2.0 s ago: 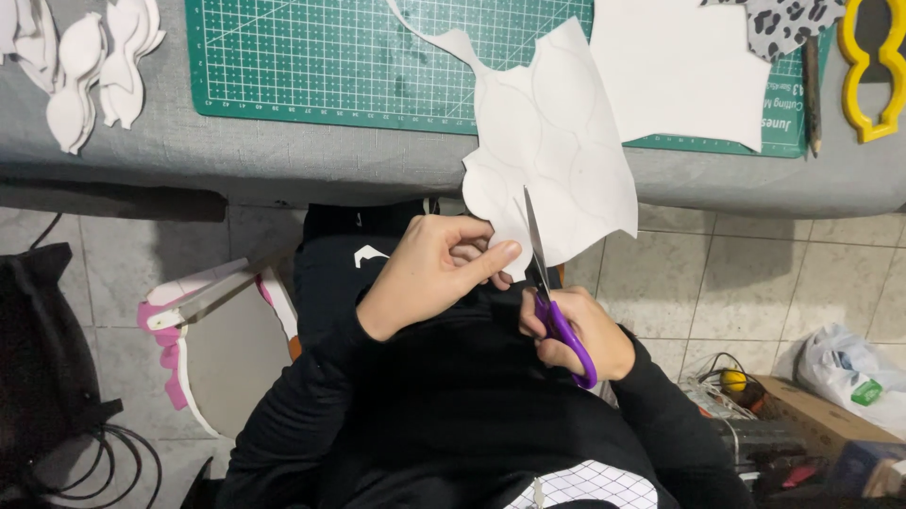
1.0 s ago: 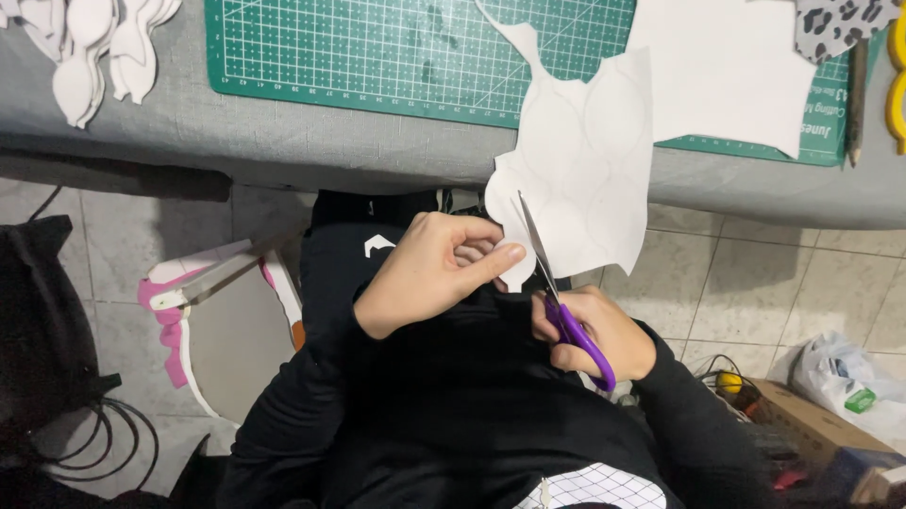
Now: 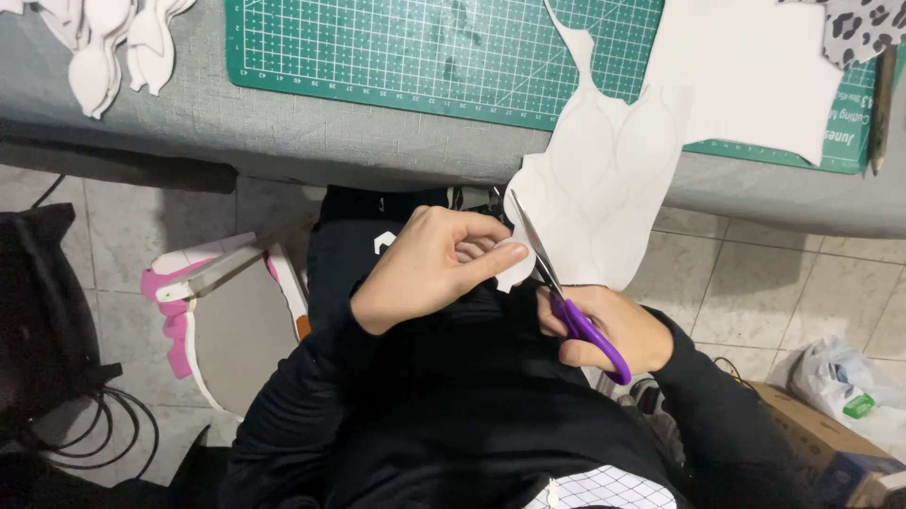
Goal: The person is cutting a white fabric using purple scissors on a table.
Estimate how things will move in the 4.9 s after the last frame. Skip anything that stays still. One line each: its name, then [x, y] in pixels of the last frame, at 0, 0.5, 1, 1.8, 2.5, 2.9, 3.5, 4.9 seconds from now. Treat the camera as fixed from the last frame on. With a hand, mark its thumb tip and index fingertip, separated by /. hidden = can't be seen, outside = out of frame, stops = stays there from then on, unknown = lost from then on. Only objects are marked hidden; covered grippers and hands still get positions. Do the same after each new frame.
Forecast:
white fabric sheet with traced outlines: [602, 184] [604, 180] [607, 184] [611, 181] [620, 178] [618, 171] [612, 169] [594, 153]
white bow-shaped fabric cutout: hidden hidden hidden hidden hidden [538, 249] [540, 249] [569, 249]
left hand: [521, 251]/[510, 246] [514, 241]/[511, 241] [517, 248]/[514, 248] [518, 247]/[515, 247] [522, 235]/[518, 233] [536, 248]/[533, 244] [534, 248]/[535, 250] [549, 235]/[559, 225]
right hand: [559, 360]/[573, 334] [558, 362]/[566, 339] [551, 356]/[568, 327] [558, 359]/[580, 319] [554, 353]/[573, 323] [525, 352]/[540, 335] [533, 352]/[542, 333] [564, 348]/[527, 317]

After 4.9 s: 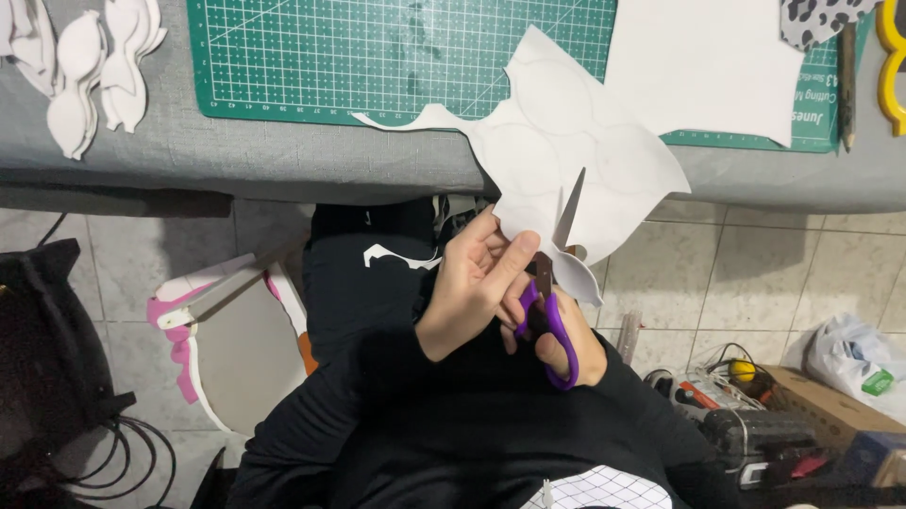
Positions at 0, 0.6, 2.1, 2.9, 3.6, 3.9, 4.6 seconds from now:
white fabric sheet with traced outlines: [569, 156] [570, 157] [584, 165] [601, 189] [607, 203] [610, 209] [613, 211]
white bow-shaped fabric cutout: [552, 252] [545, 251] [524, 251] [526, 246] [528, 242] stops
left hand: [530, 239]/[541, 229] [523, 234]/[538, 225] [516, 220]/[524, 229] [520, 225]/[530, 232] [524, 226]/[531, 240] [525, 227]/[530, 240] [532, 228]/[534, 239]
right hand: [551, 352]/[517, 322] [547, 350]/[524, 326] [531, 346]/[534, 333] [532, 341]/[540, 327] [549, 344]/[538, 325] [537, 344]/[552, 330] [549, 345]/[555, 324]

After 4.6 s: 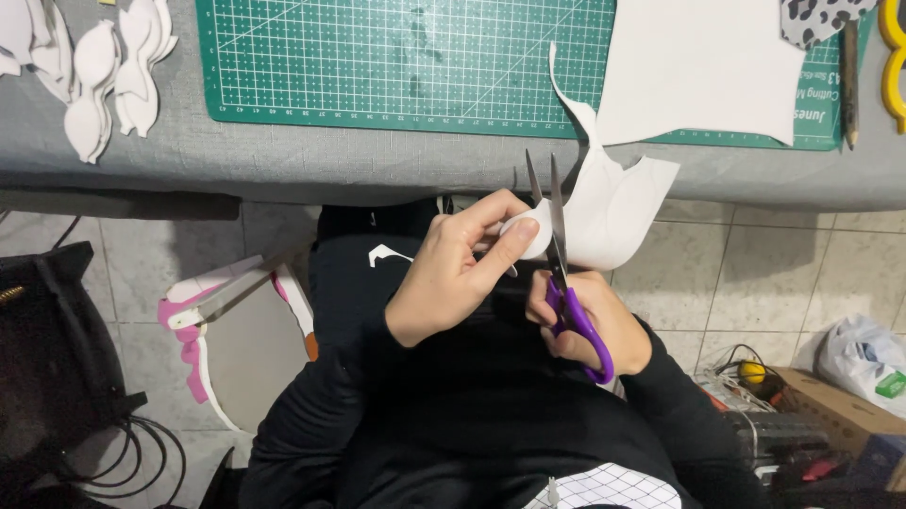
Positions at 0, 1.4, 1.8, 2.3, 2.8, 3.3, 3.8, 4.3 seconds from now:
purple-handled scissors: [562, 283] [568, 278] [556, 279] [555, 262] [599, 203] [629, 143] [622, 121] [733, 81]
white fabric sheet with traced outlines: [613, 209] [620, 209] [624, 206] [625, 197] [591, 138] [559, 131] [541, 109] [541, 109]
white bow-shaped fabric cutout: [534, 240] [544, 246] [551, 251] [550, 236] [541, 113] [539, 63] [535, 37] outside
left hand: [532, 226]/[534, 238] [541, 220]/[540, 226] [549, 228]/[549, 234] [545, 208]/[549, 215] [546, 85]/[539, 99] [570, 41]/[537, 46] [559, 8]/[533, 15] outside
right hand: [550, 343]/[557, 323] [556, 346]/[563, 319] [553, 339]/[527, 310] [546, 322]/[531, 300] [616, 288]/[586, 263] [627, 240]/[642, 203] [590, 202]/[617, 186] [683, 173]/[676, 154]

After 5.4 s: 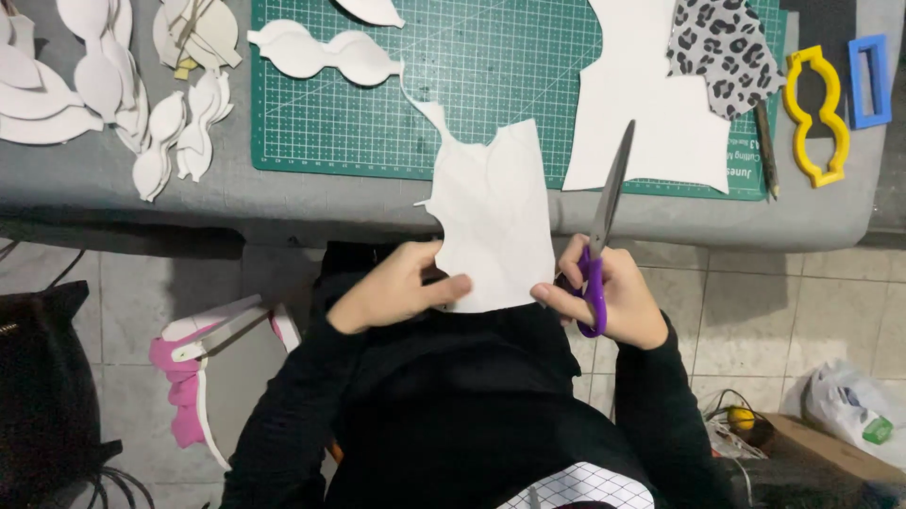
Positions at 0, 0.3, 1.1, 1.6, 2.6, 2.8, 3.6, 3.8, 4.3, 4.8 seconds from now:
purple-handled scissors: [595, 252] [607, 254] [634, 283] [574, 327] [572, 311] [571, 311] [576, 308] [581, 301] stops
white fabric sheet with traced outlines: [494, 215] [507, 207] [505, 205] [519, 194] [533, 203] [533, 204] [541, 206] [543, 193] [536, 193] [531, 191]
left hand: [470, 281]/[471, 262] [525, 273]/[522, 249] [544, 266]/[534, 245] [549, 247]/[536, 224] [557, 259]/[545, 226] [558, 258]/[546, 229] [548, 251]/[534, 229] stops
right hand: [539, 289]/[582, 286] [550, 285]/[592, 285] [581, 317]/[596, 307] [569, 387]/[568, 357] [555, 365]/[560, 334] [553, 364]/[562, 332] [560, 358]/[564, 333] [568, 354]/[552, 327] [567, 348]/[544, 323] [566, 352]/[550, 328]

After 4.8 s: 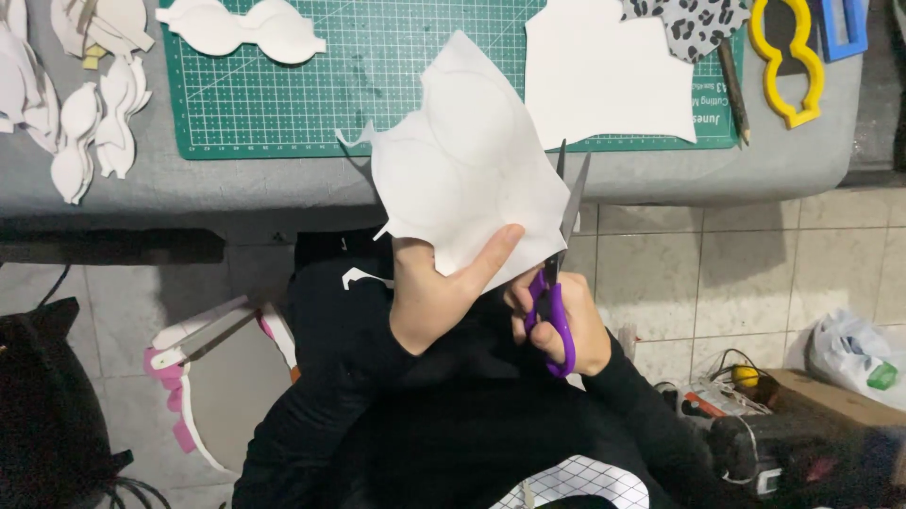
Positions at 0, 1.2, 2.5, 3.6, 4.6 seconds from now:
purple-handled scissors: [551, 279] [560, 279] [572, 288] [581, 289] [583, 283]
white fabric sheet with traced outlines: [467, 167] [473, 167] [492, 167] [523, 173] [535, 175]
left hand: [514, 235]/[495, 210] [504, 251]/[487, 202] [501, 249]/[490, 213] [506, 259]/[496, 220] [501, 262]/[493, 207]
right hand: [539, 336]/[529, 310] [550, 341]/[547, 319] [560, 355]/[564, 328] [576, 361]/[569, 318] [582, 358]/[582, 312]

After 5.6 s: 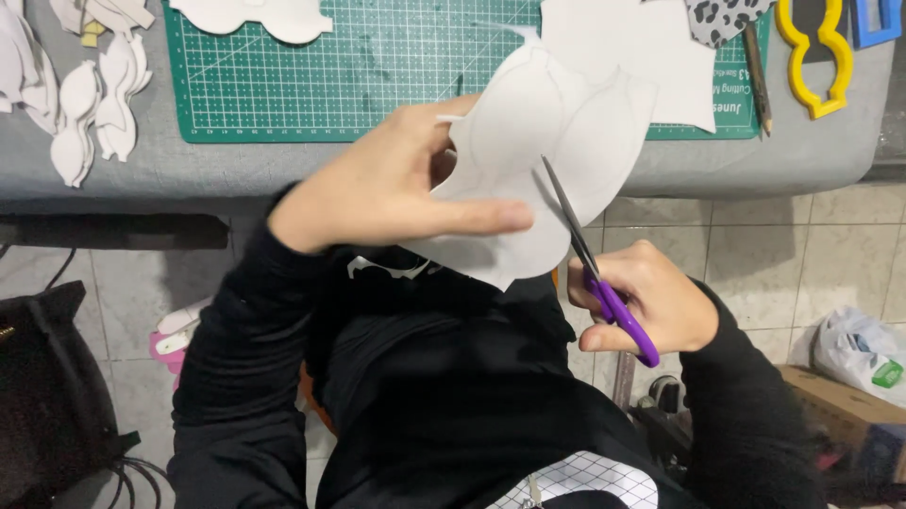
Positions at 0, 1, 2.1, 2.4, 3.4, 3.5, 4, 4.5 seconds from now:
purple-handled scissors: [595, 279] [565, 289] [580, 211] [579, 209] [584, 208] [584, 208] [586, 211] [578, 250]
white fabric sheet with traced outlines: [544, 156] [513, 190] [520, 196] stops
left hand: [519, 226]/[533, 142] [518, 218]/[503, 158] [527, 207]/[521, 200] [528, 215]/[523, 201] stops
right hand: [578, 348]/[604, 310] [542, 329]/[513, 271] [555, 327]/[527, 217] [556, 326]/[519, 228] [559, 321]/[527, 217] [560, 320]/[529, 215] [560, 320]/[530, 217] [555, 317]/[524, 287]

